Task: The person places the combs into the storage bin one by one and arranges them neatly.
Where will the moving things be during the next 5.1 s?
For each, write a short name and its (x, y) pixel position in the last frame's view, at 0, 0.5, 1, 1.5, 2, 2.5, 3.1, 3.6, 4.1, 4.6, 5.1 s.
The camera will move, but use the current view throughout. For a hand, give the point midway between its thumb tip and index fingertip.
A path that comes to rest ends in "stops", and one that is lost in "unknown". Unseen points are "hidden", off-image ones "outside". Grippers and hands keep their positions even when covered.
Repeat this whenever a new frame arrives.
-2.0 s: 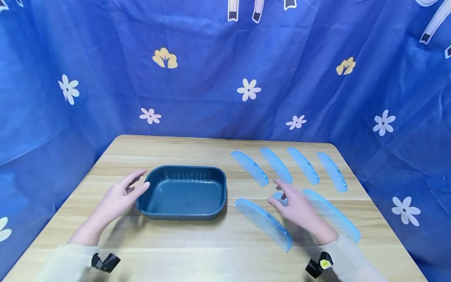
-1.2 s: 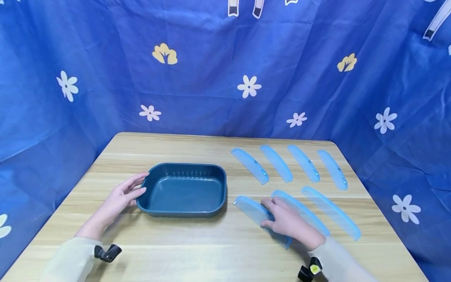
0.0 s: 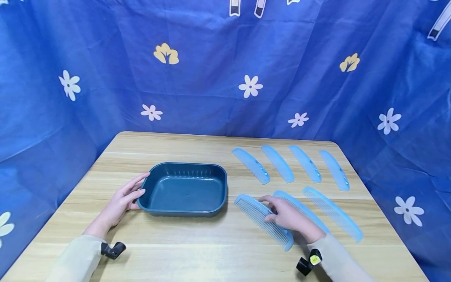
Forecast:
large light blue comb: (264, 219) (264, 213) (258, 203) (248, 195) (234, 191) (219, 186) (201, 179) (186, 188) (182, 201) stops
right hand: (249, 210) (250, 202) (245, 193) (236, 185) (222, 182) (206, 178) (188, 171) (174, 180) (167, 196) (172, 196) (180, 185)

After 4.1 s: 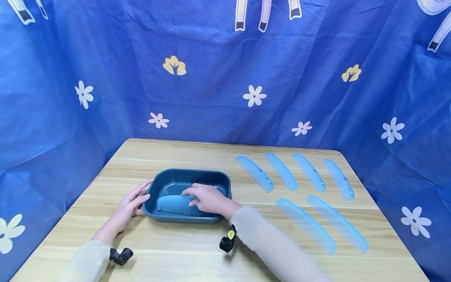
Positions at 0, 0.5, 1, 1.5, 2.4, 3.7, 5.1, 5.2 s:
large light blue comb: (307, 225) (307, 225) (307, 225) (307, 225) hidden (301, 216) stops
right hand: (172, 201) (177, 201) (185, 190) (207, 180) (245, 181) (286, 209) (283, 205) (283, 204)

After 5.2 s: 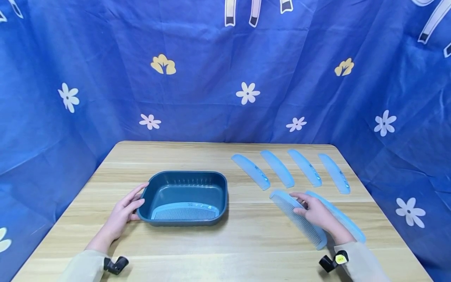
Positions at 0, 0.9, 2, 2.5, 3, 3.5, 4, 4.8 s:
large light blue comb: (299, 217) (289, 209) (262, 199) (246, 191) (229, 188) (213, 188) (198, 187) (192, 187)
right hand: (280, 202) (272, 194) (244, 186) (229, 179) (211, 176) (193, 178) (177, 178) (170, 181)

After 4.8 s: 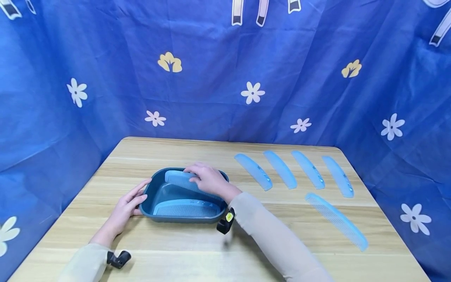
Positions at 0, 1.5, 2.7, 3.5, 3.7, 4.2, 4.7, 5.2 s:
right hand: (173, 178) (183, 173) (211, 171) (227, 174) (231, 176) (242, 180) (253, 185) (267, 189)

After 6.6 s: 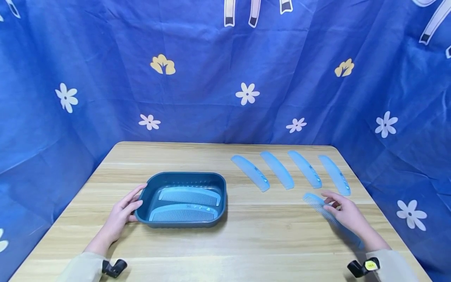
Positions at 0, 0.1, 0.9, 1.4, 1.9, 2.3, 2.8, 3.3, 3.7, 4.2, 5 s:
large light blue comb: (333, 219) (333, 219) (332, 217) (332, 217) (327, 210) (322, 208) (308, 203) (297, 204) (288, 201) (276, 199) (246, 192)
right hand: (312, 201) (315, 203) (318, 211) (321, 205) (318, 198) (312, 195) (298, 192) (285, 193) (274, 191) (261, 189) (236, 184)

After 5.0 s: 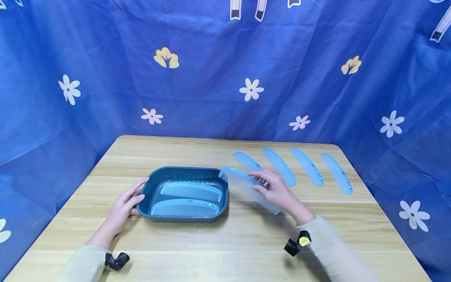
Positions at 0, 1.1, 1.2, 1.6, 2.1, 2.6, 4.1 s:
large light blue comb: (250, 190) (202, 183) (200, 182) (188, 186) (188, 196) (185, 207) (185, 208)
right hand: (238, 181) (193, 178) (191, 177) (176, 181) (173, 192) (173, 199) (205, 171)

